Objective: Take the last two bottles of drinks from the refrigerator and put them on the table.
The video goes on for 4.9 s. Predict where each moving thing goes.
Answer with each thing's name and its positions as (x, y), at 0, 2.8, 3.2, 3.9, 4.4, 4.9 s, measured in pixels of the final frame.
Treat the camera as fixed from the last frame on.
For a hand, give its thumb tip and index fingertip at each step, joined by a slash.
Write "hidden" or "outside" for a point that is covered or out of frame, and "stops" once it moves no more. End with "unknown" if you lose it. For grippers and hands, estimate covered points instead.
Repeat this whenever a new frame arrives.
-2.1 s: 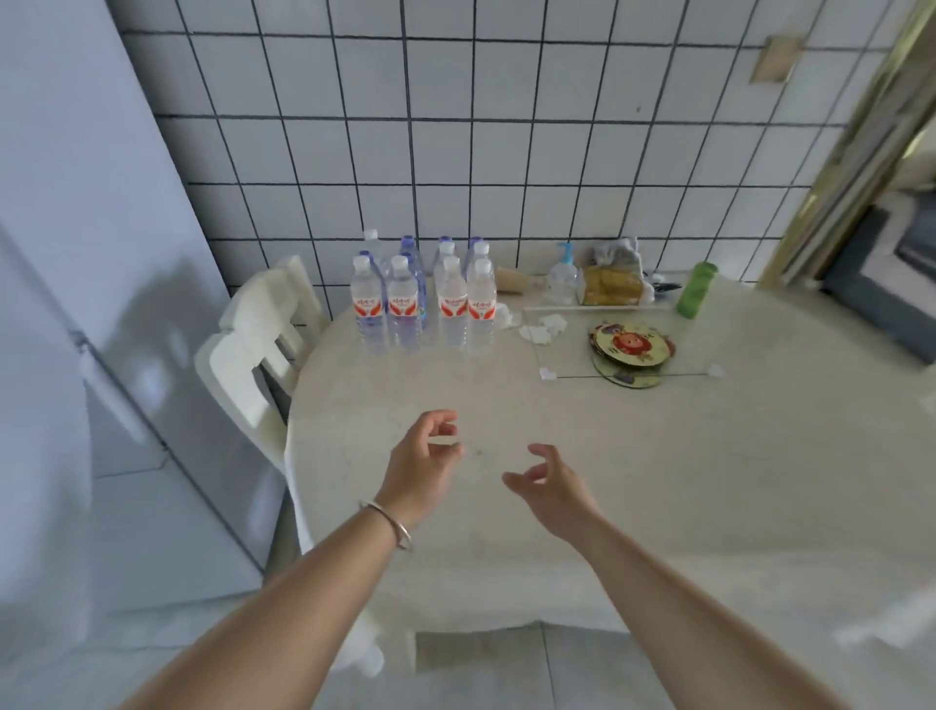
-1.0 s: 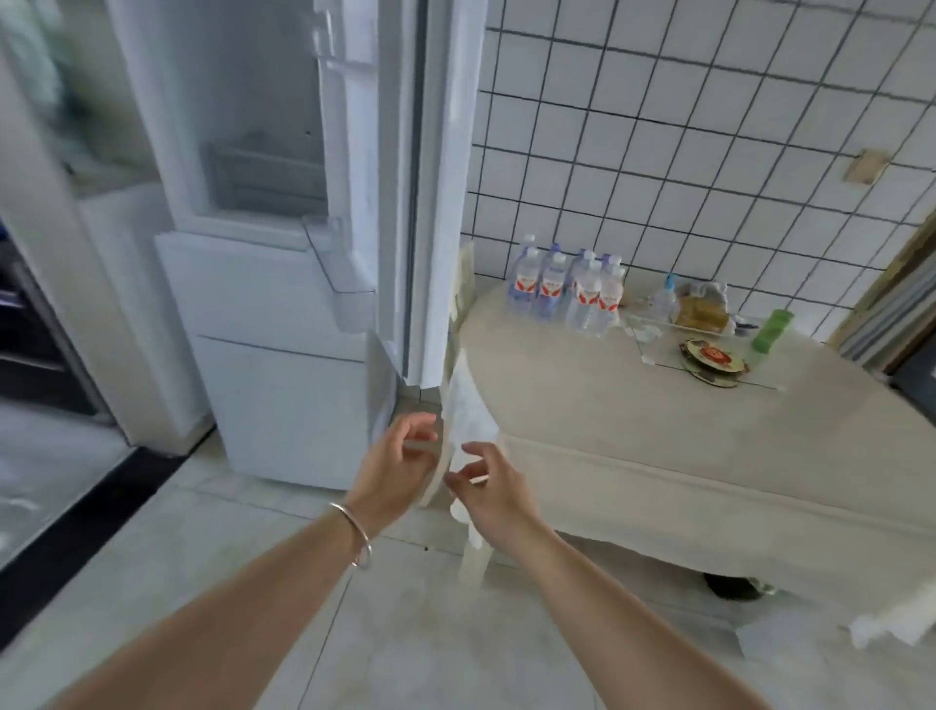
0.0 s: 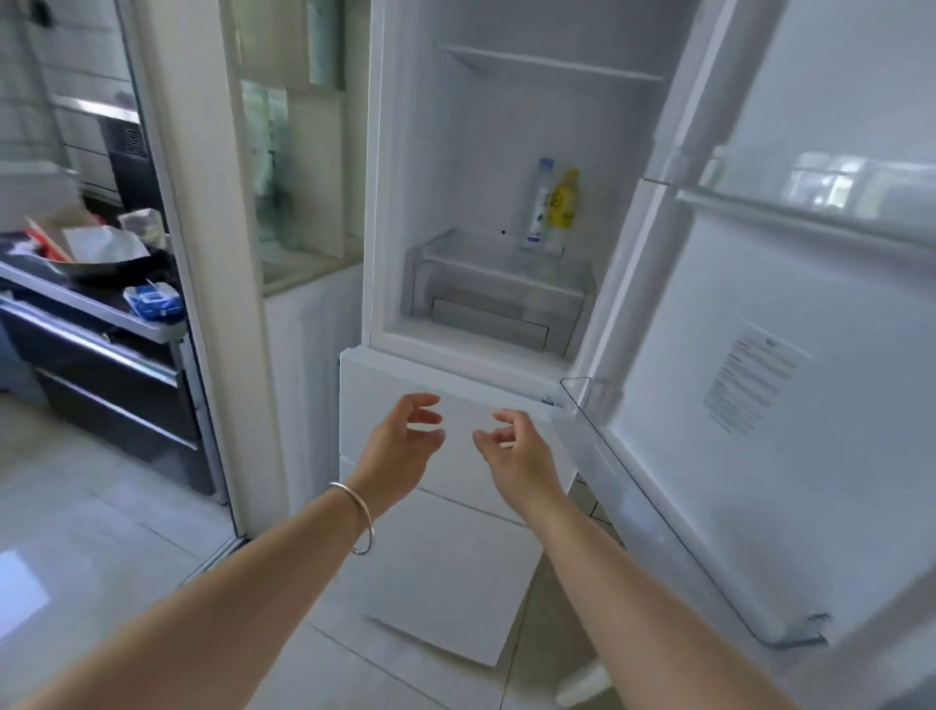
clear water bottle with light blue cap: (538, 205) hidden hidden hidden outside outside
yellow-label drink bottle with yellow cap: (562, 211) hidden hidden hidden outside outside

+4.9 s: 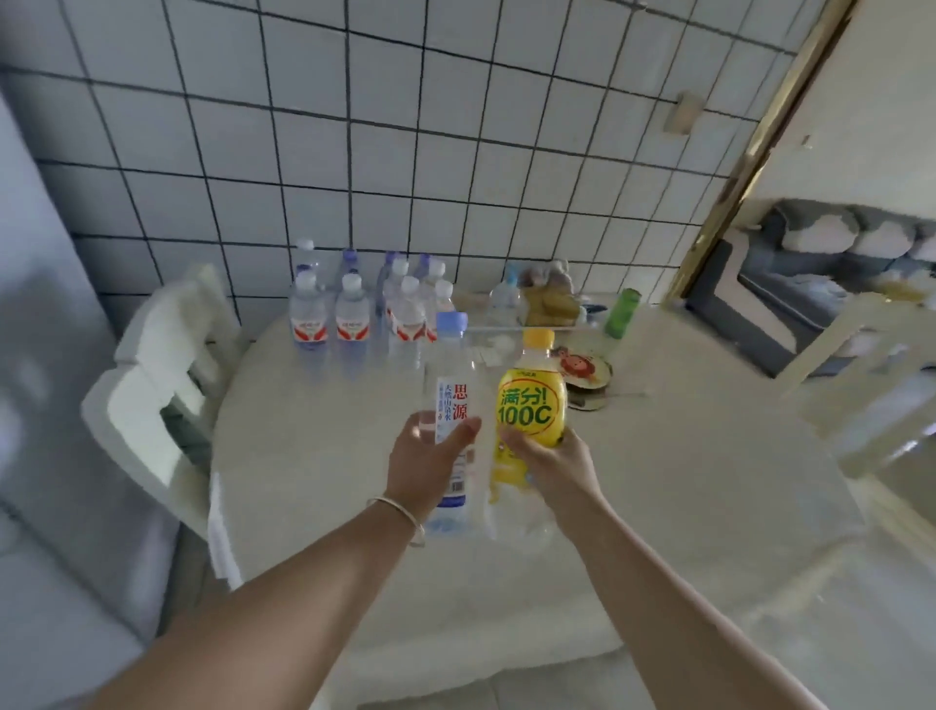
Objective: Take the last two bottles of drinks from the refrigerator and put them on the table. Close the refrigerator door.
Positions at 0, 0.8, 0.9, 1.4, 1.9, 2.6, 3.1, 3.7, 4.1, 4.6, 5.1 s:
clear water bottle with light blue cap: (450, 425) (318, 360) stops
yellow-label drink bottle with yellow cap: (528, 432) (377, 347) (366, 344) (355, 337) (357, 346) stops
white upper refrigerator door: (343, 8) (343, 8) (343, 8) (343, 8) (343, 8) (343, 8) (343, 8) (343, 8) outside outside outside
left hand: (477, 418)/(456, 418) (346, 372)/(320, 361) (339, 367)/(312, 353) (335, 369)/(310, 352) (337, 370)/(309, 352) (313, 384)/(259, 351) (267, 479)/(197, 435) unknown
right hand: (498, 433)/(509, 425) (357, 373)/(379, 350) (347, 365)/(369, 345) (336, 358)/(359, 333) (342, 367)/(363, 344) (370, 374)/(382, 361) (341, 458)/(363, 418) outside unknown

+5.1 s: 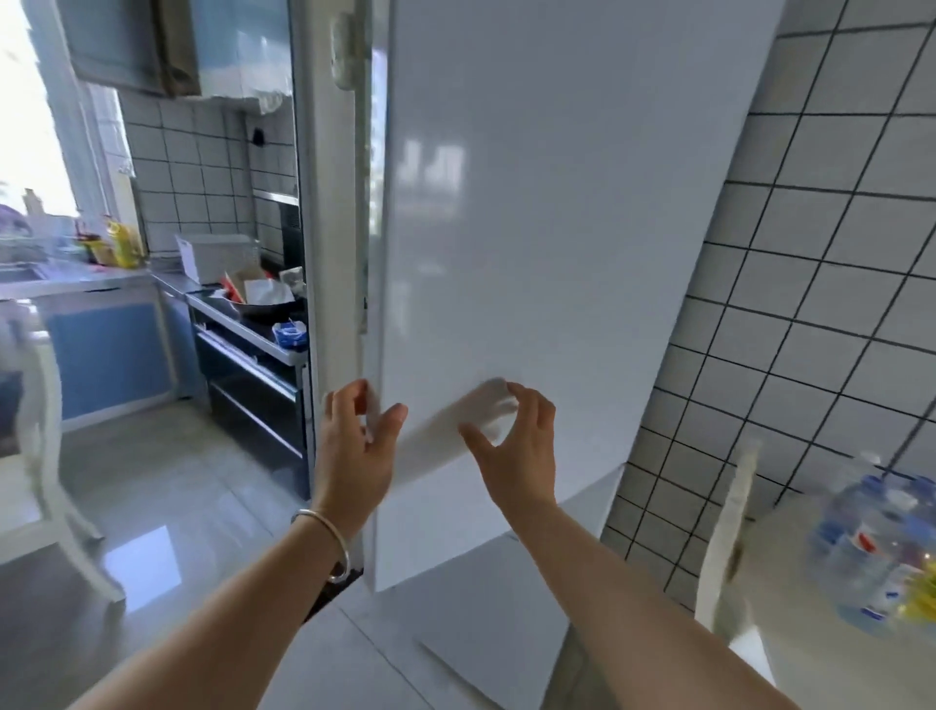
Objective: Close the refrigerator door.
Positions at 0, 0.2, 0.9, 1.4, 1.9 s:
white upper refrigerator door: (541, 271) (540, 264) (571, 255) (609, 262) (620, 258)
left hand: (399, 408)/(373, 390) (365, 364)/(350, 349) (390, 291)/(392, 287) (416, 283)/(419, 286) (426, 280)/(429, 282)
right hand: (462, 423)/(504, 382) (453, 386)/(500, 348) (467, 352)/(492, 310) (478, 334)/(502, 302) (483, 331)/(506, 300)

